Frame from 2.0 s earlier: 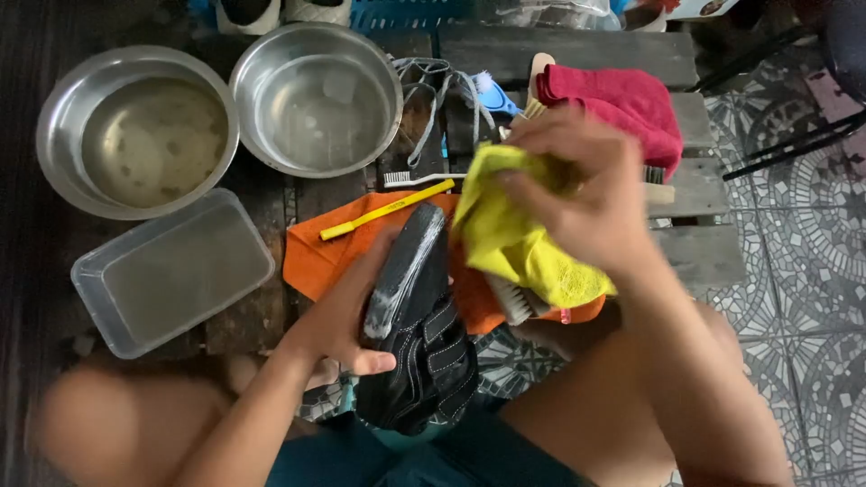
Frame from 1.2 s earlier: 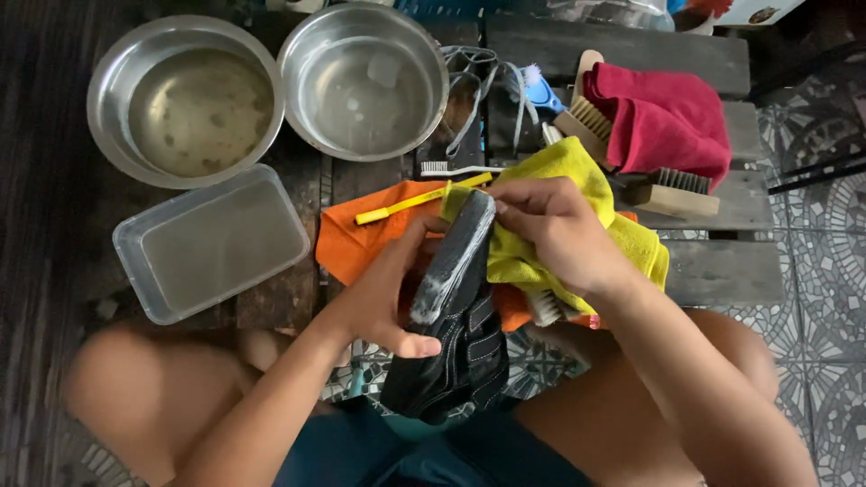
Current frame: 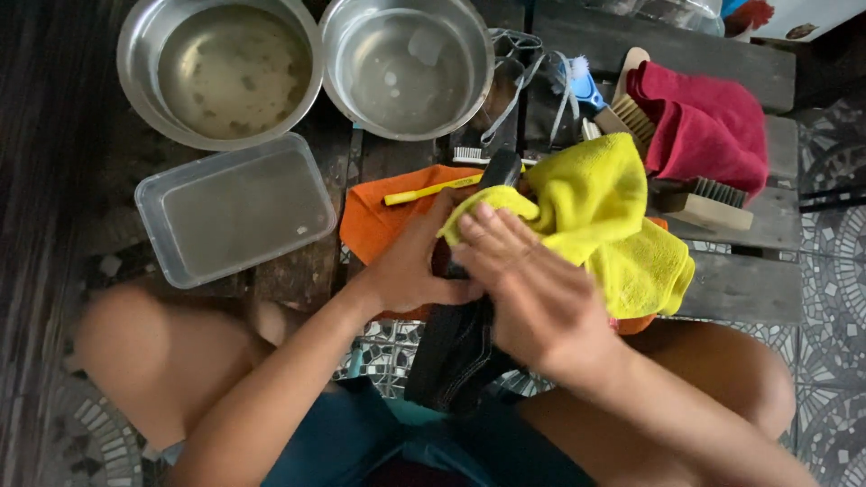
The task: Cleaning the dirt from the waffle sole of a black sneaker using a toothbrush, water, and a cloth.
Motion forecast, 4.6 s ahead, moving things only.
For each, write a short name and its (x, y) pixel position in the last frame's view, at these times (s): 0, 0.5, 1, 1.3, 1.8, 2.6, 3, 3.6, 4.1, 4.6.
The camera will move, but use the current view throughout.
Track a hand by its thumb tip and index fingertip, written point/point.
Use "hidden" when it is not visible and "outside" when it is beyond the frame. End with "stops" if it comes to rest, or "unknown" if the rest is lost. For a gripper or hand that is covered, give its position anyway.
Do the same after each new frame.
black sneaker with waffle sole: (467, 304) (481, 300) (483, 297) (475, 311) (483, 290) (482, 295) (481, 295) (485, 296) (485, 300) (491, 293)
yellow cloth: (593, 223) (594, 220) (602, 218) (599, 226) (580, 213) (602, 216) (592, 249) (589, 226) (597, 204) (590, 258)
left hand: (489, 289)/(492, 201) (499, 293)/(501, 200) (498, 298)/(499, 203) (499, 305)/(490, 201) (483, 303)/(498, 204) (486, 301)/(498, 211) (473, 328)/(495, 222) (468, 343)/(494, 229) (510, 315)/(485, 230) (535, 299)/(473, 228)
right hand: (494, 266)/(459, 251) (567, 285)/(503, 284) (555, 246)/(490, 252) (499, 295)/(467, 296) (578, 216)/(544, 250) (483, 274)/(477, 263) (533, 173)/(550, 167) (549, 191)/(531, 182) (554, 254)/(490, 272) (559, 156)/(529, 163)

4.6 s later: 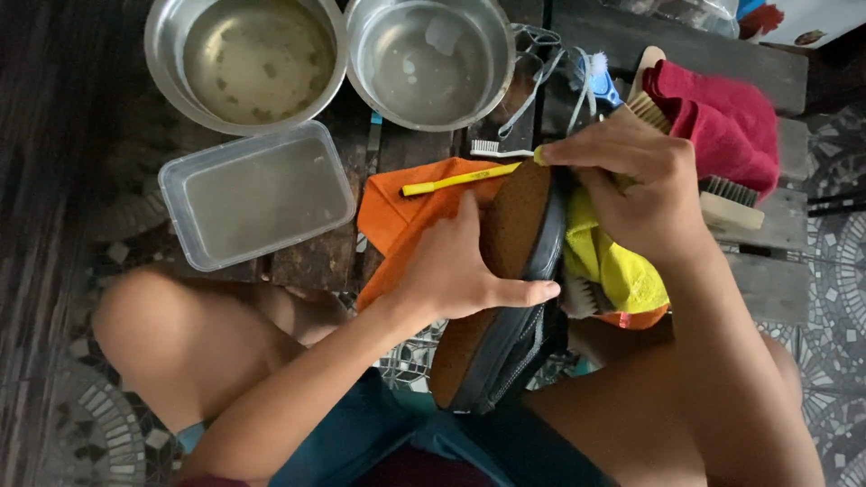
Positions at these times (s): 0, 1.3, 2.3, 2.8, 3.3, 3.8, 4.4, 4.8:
black sneaker with waffle sole: (509, 284) (478, 272) (421, 276) (410, 260) (417, 266) (420, 251) (416, 244) (410, 240)
yellow cloth: (609, 250) (600, 202) (625, 198) (600, 195) (621, 201) (616, 202) (592, 218) (617, 221)
left hand: (555, 289)/(490, 220) (420, 246)/(479, 204) (395, 244)/(392, 215) (376, 237)/(384, 202) (358, 238)/(373, 208) (350, 228)/(375, 196) (351, 210)/(390, 182) (359, 207)/(407, 183)
right hand: (580, 150)/(552, 156) (655, 130)/(633, 113) (544, 213)/(527, 209) (588, 213)/(559, 206) (540, 190)/(514, 188) (552, 244)/(504, 241) (609, 202)/(588, 198) (507, 297)/(495, 282)

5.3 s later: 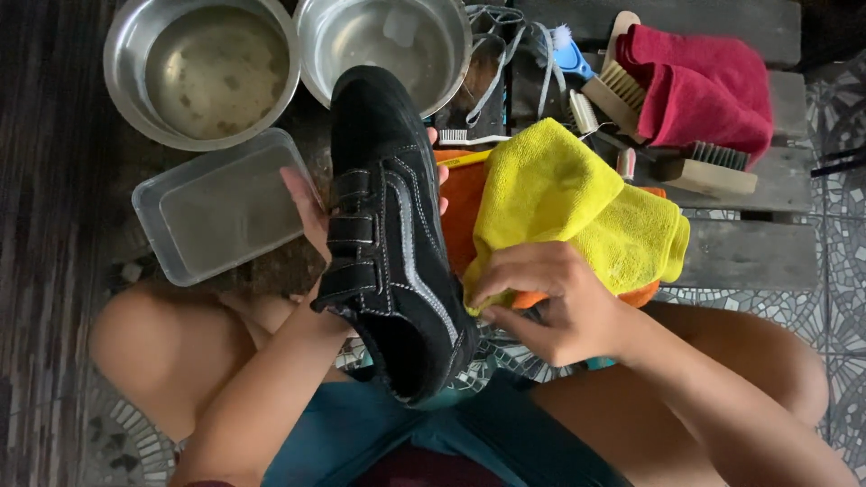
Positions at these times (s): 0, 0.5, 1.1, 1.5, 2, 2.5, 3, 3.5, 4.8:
black sneaker with waffle sole: (392, 237) (400, 239) (404, 221) (451, 212) (466, 215) (451, 223) (451, 226) (454, 234) (500, 254)
yellow cloth: (568, 210) (568, 207) (623, 169) (614, 157) (626, 148) (626, 148) (626, 148) (626, 148) (626, 106)
left hand: (318, 170)/(411, 137) (306, 168)/(418, 139) (288, 194)/(397, 135) (422, 253)/(414, 189) (449, 264)/(379, 134) (430, 267)/(343, 108) (496, 263)/(424, 132) (481, 269)/(371, 129) (533, 270)/(470, 128)
right hand: (476, 304)/(460, 304) (472, 289)/(469, 287) (751, 87)/(781, 41) (556, 248)/(562, 235) (581, 350)/(555, 217) (555, 315)/(546, 195) (587, 299)/(572, 185) (563, 279)/(558, 182) (599, 144)/(591, 146)

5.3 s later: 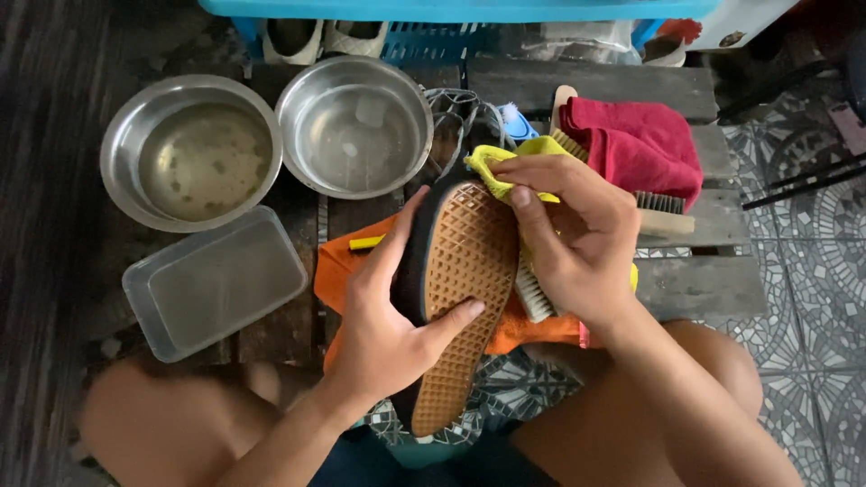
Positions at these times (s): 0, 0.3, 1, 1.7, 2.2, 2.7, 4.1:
yellow cloth: (541, 183) (538, 196) (537, 197) (532, 193) (534, 192) (521, 209) (541, 209)
left hand: (481, 299)/(421, 190) (476, 302)/(422, 200) (475, 307)/(420, 183) (487, 313)/(434, 203) (488, 312)/(434, 204) (482, 317)/(425, 208) (486, 318)/(431, 206)
right hand: (519, 183)/(500, 181) (527, 178)/(510, 173) (499, 209)/(492, 214) (498, 214)/(477, 208) (496, 210)/(479, 207) (538, 164)/(531, 170) (506, 209)/(493, 213)

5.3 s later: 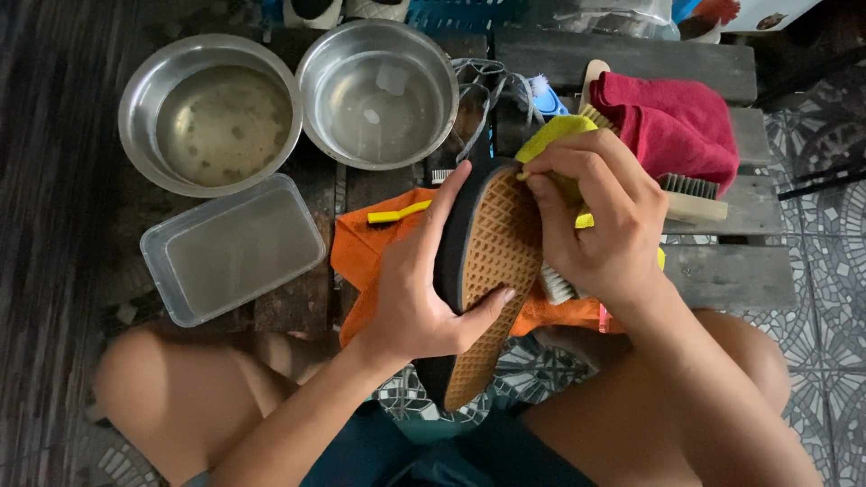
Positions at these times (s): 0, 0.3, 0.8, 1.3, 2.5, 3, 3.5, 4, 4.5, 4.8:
black sneaker with waffle sole: (478, 280) (477, 280) (479, 281) (478, 281) (486, 277) (456, 275) (429, 270) (415, 250) (401, 227) (435, 234)
yellow cloth: (568, 169) (569, 170) (573, 170) (572, 171) (579, 193) (612, 189) (587, 188) stops
left hand: (513, 292)/(462, 171) (513, 292)/(460, 174) (514, 292)/(462, 172) (515, 291)/(464, 174) (514, 284)/(465, 165) (462, 282)/(419, 158) (419, 242)/(368, 154) (391, 206)/(323, 148) (379, 208)/(278, 161) (375, 314)/(333, 178)
right hand: (542, 165)/(537, 170) (540, 164)/(539, 165) (540, 161)/(545, 162) (545, 161)/(542, 159) (600, 124)/(575, 130) (741, 75)/(744, 65) (658, 90)/(662, 87) (499, 241)/(481, 241) (453, 349)/(475, 214) (543, 272)/(530, 142)

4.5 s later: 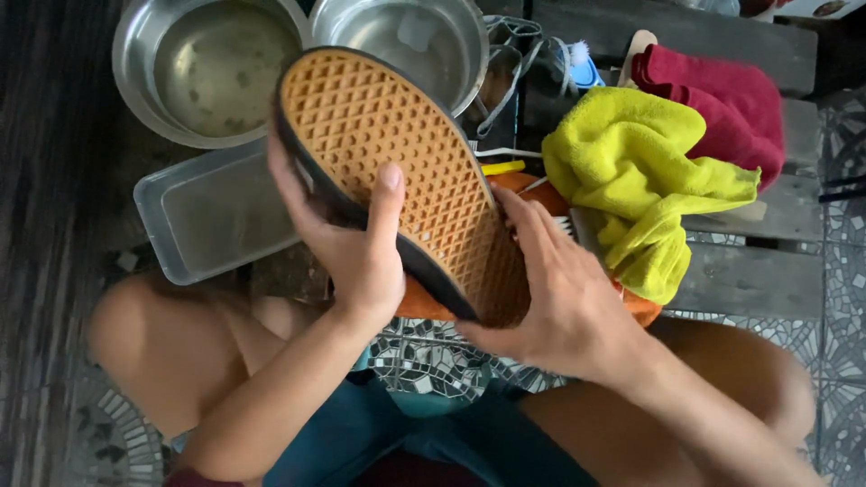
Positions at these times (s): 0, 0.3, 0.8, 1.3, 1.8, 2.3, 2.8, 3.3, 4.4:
black sneaker with waffle sole: (413, 196) (451, 208) (496, 245) (486, 207) (479, 218) stops
yellow cloth: (636, 176) (636, 176) (636, 176) (636, 176) (636, 176) (636, 176) (651, 175) (649, 112) (590, 108)
left hand: (391, 173)/(280, 110) (378, 292)/(340, 134) (438, 329)/(442, 199) (457, 283)/(438, 164) (460, 262)/(455, 165) (441, 239)/(454, 169) (438, 239)/(450, 168) (443, 238)/(448, 172) (436, 233)/(450, 178)
right hand: (457, 331)/(494, 189) (562, 258)/(567, 110) (587, 258)/(532, 160) (557, 203)/(611, 95) (643, 157)/(675, 86) (680, 194)/(745, 158) (708, 177)/(742, 222) (786, 114)/(804, 118) (541, 161)/(535, 160)

